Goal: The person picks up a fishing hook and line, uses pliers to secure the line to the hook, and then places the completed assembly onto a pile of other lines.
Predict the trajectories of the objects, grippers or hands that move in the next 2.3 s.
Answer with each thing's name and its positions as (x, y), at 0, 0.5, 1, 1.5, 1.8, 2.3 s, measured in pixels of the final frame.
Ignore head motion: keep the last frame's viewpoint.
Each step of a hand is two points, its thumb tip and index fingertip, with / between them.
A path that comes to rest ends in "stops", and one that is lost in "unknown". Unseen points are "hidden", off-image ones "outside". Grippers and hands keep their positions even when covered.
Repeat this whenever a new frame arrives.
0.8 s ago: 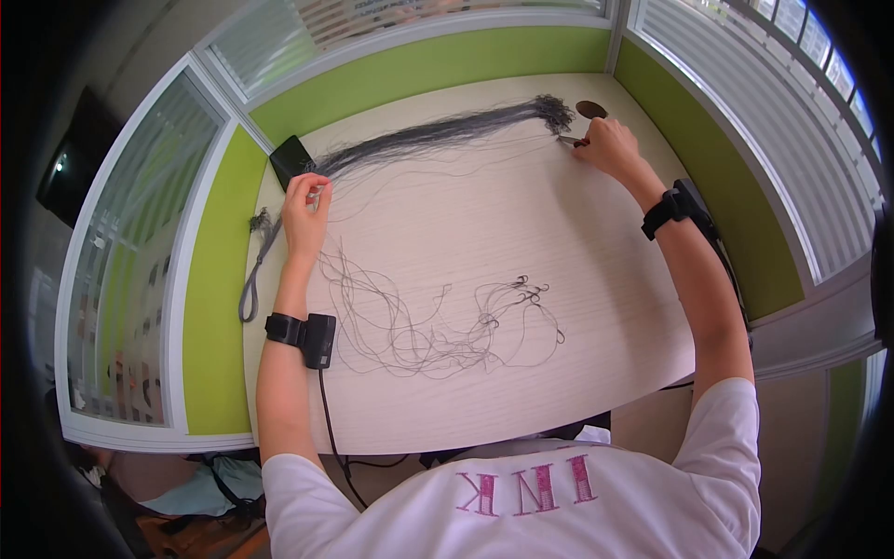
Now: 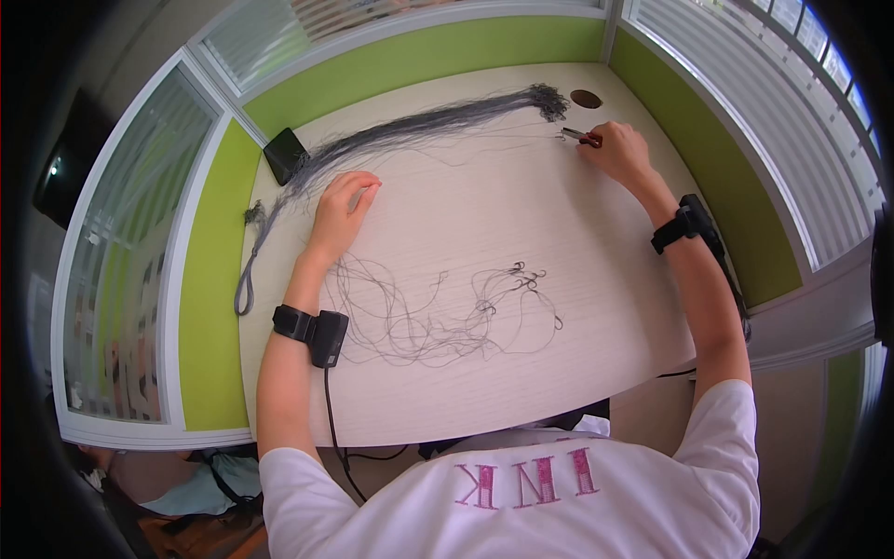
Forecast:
red-handled pliers: (585, 137) (584, 140) (572, 129) (547, 244) (547, 243) (550, 268)
left hand: (373, 188)/(374, 184) (401, 207)/(401, 204) (401, 208)/(401, 205) (464, 260)/(466, 252) (451, 261)/(448, 253) (480, 340)/(471, 317)
right hand: (580, 150)/(594, 146) (587, 151)/(595, 148) (571, 140)/(582, 136) (556, 255)/(553, 240) (558, 253)/(552, 237) (565, 271)/(557, 255)

